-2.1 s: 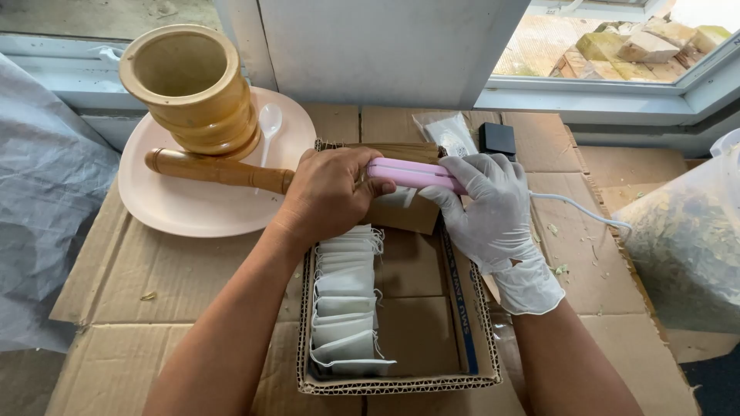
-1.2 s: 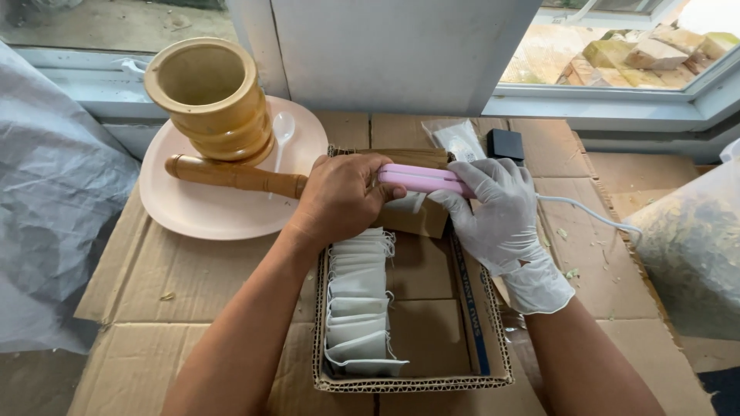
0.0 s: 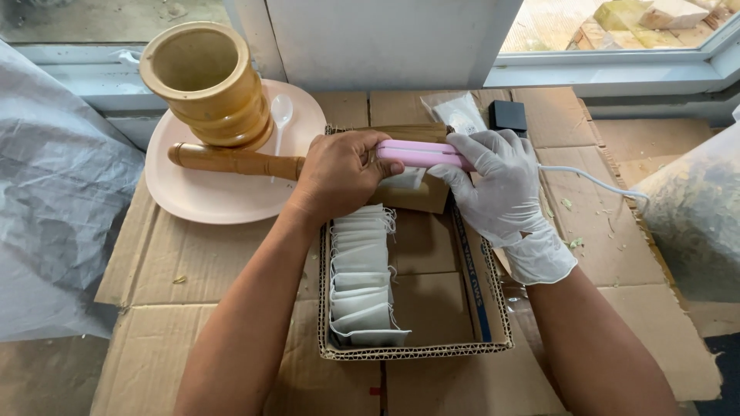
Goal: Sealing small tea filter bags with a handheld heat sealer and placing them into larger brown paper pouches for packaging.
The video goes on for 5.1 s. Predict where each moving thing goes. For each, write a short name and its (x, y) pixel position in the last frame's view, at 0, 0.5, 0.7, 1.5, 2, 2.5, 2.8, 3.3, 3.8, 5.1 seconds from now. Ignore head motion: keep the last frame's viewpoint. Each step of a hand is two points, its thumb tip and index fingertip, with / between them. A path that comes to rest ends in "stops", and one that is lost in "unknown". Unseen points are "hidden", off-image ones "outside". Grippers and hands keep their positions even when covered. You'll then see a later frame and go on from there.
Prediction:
right hand: (433, 168)/(450, 137) (429, 172)/(455, 117) (430, 167)/(458, 114) (423, 172)/(453, 116) (430, 166)/(455, 131) (434, 166)/(454, 144) (436, 167)/(454, 144) (433, 167)/(453, 143) (434, 170)/(452, 144) (428, 173)/(446, 145)

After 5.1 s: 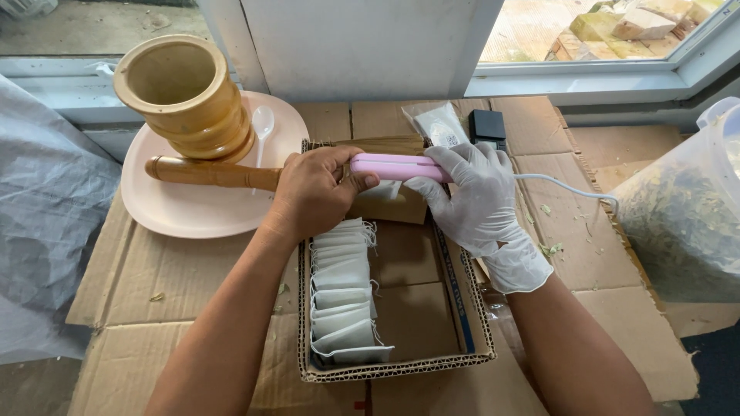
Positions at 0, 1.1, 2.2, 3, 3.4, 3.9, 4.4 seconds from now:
pink handheld heat sealer: (414, 169) (414, 170) (422, 173) (435, 165) (450, 161) (562, 158) (587, 192)
white tea filter bag: (383, 190) (383, 190) (397, 200) stops
left hand: (376, 173)/(369, 162) (380, 176)/(370, 162) (377, 180)/(368, 151) (378, 173)/(369, 145) (390, 169)/(375, 120) (491, 182)/(494, 140) (544, 214)/(537, 188)
right hand: (408, 183)/(426, 155) (410, 182)/(427, 158) (419, 189)/(437, 163) (428, 186)/(449, 146) (437, 185)/(453, 141) (538, 184)/(562, 156) (547, 214)/(577, 204)

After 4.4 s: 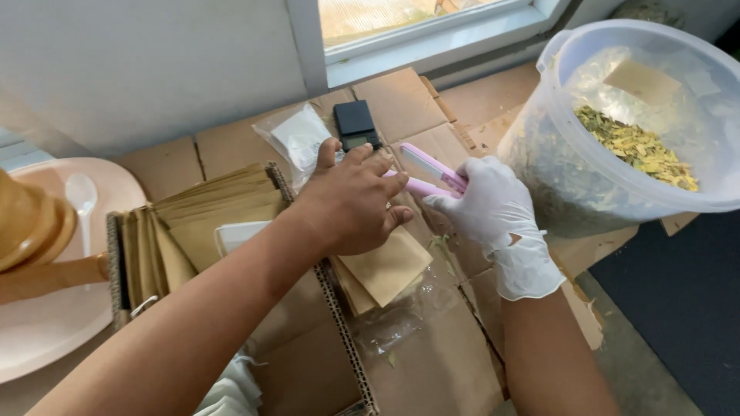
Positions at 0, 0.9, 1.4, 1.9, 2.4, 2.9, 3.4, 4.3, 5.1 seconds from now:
pink handheld heat sealer: (442, 180) (395, 243) stops
brown paper pouch: (387, 261) (387, 261) (387, 261) (377, 226) (375, 212) (369, 194) (347, 179) (212, 226) (222, 245)
left hand: (414, 211)/(406, 179) (295, 220)/(290, 189) (354, 243)/(343, 215) (358, 251)/(340, 202) (349, 221)/(336, 169) (332, 192)/(322, 168) (301, 200)/(282, 164) (240, 286)/(165, 173) (247, 272)/(187, 200)
right hand: (429, 202)/(457, 179) (363, 225)/(358, 198) (363, 257)/(378, 196) (373, 239)/(389, 204) (371, 198)/(377, 166) (375, 195)/(388, 157) (382, 186)/(398, 143) (220, 206)/(184, 152) (193, 216)/(178, 150)

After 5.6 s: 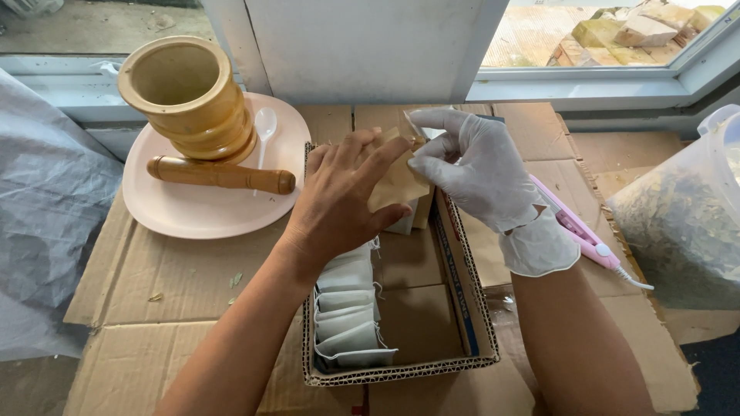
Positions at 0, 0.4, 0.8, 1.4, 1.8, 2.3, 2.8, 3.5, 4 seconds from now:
brown paper pouch: (397, 180) (396, 179) (394, 185) (397, 185) (389, 182) (388, 181) (391, 185) (390, 186) (394, 160)
left hand: (417, 209)/(404, 141) (415, 205)/(405, 147) (405, 224)/(383, 168) (395, 204)/(384, 167) (397, 201)/(372, 157) (397, 203)/(373, 152) (405, 211)/(378, 157) (402, 206)/(382, 156) (392, 198)/(370, 109)
right hand: (418, 160)/(408, 119) (411, 156)/(416, 116) (401, 163)/(404, 127) (403, 158)/(401, 124) (405, 208)/(405, 133) (435, 178)/(431, 149) (431, 157)/(414, 140) (406, 185)/(407, 174) (410, 153)/(410, 156)

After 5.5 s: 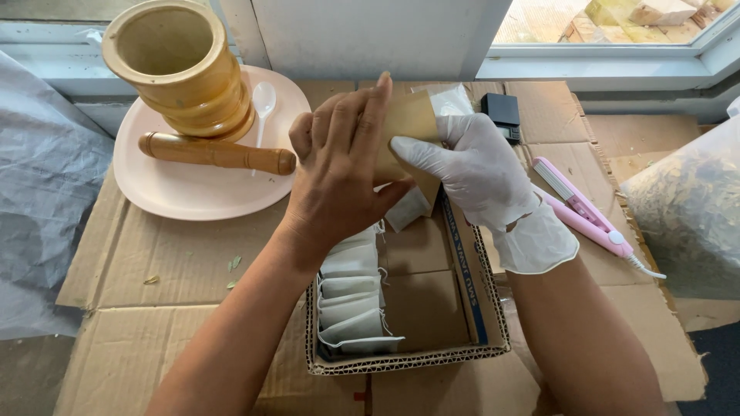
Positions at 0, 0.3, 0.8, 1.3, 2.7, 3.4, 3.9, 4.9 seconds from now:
white tea filter bag: (408, 209) (408, 209) (406, 205) (413, 185) (418, 179) (450, 120) (473, 97) (450, 97)
brown paper pouch: (405, 136) (395, 124) (399, 130) (396, 127) (394, 124) (389, 124) (392, 130) (394, 127)
left hand: (431, 176)/(382, 84) (409, 162)/(365, 83) (422, 180)/(371, 84) (407, 181)/(366, 83) (407, 179)/(362, 81) (391, 170)/(362, 81) (389, 178)/(372, 88) (404, 183)/(369, 83)
right hand: (395, 142)/(382, 147) (444, 125)/(440, 96) (404, 177)/(429, 107) (437, 149)/(426, 124) (449, 159)/(442, 137) (436, 134)/(466, 135) (464, 107)/(491, 89) (432, 120)/(453, 80)

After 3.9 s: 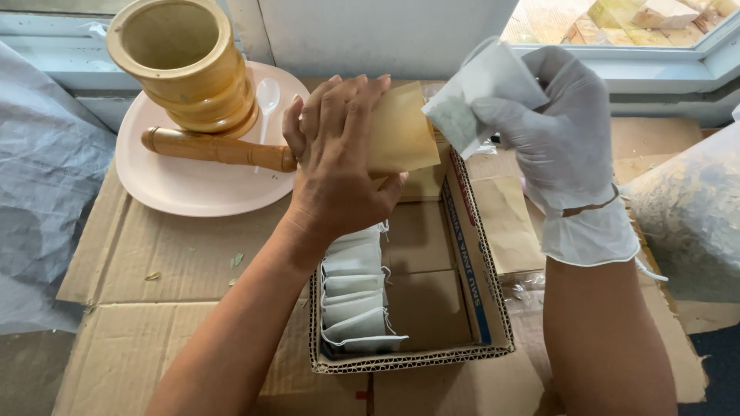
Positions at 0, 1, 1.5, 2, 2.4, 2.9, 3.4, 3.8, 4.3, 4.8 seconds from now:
white tea filter bag: (483, 97) (461, 96) (450, 106) (445, 116) (438, 118) (434, 117) (436, 117) (437, 108) (434, 112) hidden
brown paper pouch: (400, 129) (401, 126) (403, 129) (404, 131) (400, 132) (398, 133) (398, 133) (399, 129) (400, 127) (433, 85)
left hand: (395, 177)/(381, 86) (410, 183)/(378, 82) (411, 180)/(383, 83) (401, 184)/(385, 90) (392, 178)/(386, 92) (388, 180)/(382, 96) (391, 176)/(389, 94) (394, 176)/(387, 90) (396, 173)/(389, 88) (427, 172)/(373, 65)
right hand: (473, 107)/(501, 89) (442, 120)/(463, 79) (440, 125)/(449, 91) (446, 124)/(448, 83) (437, 133)/(426, 81) (434, 123)/(430, 76) (418, 145)/(414, 74) (407, 141)/(435, 58) (404, 146)/(427, 65) (470, 90)/(532, 13)

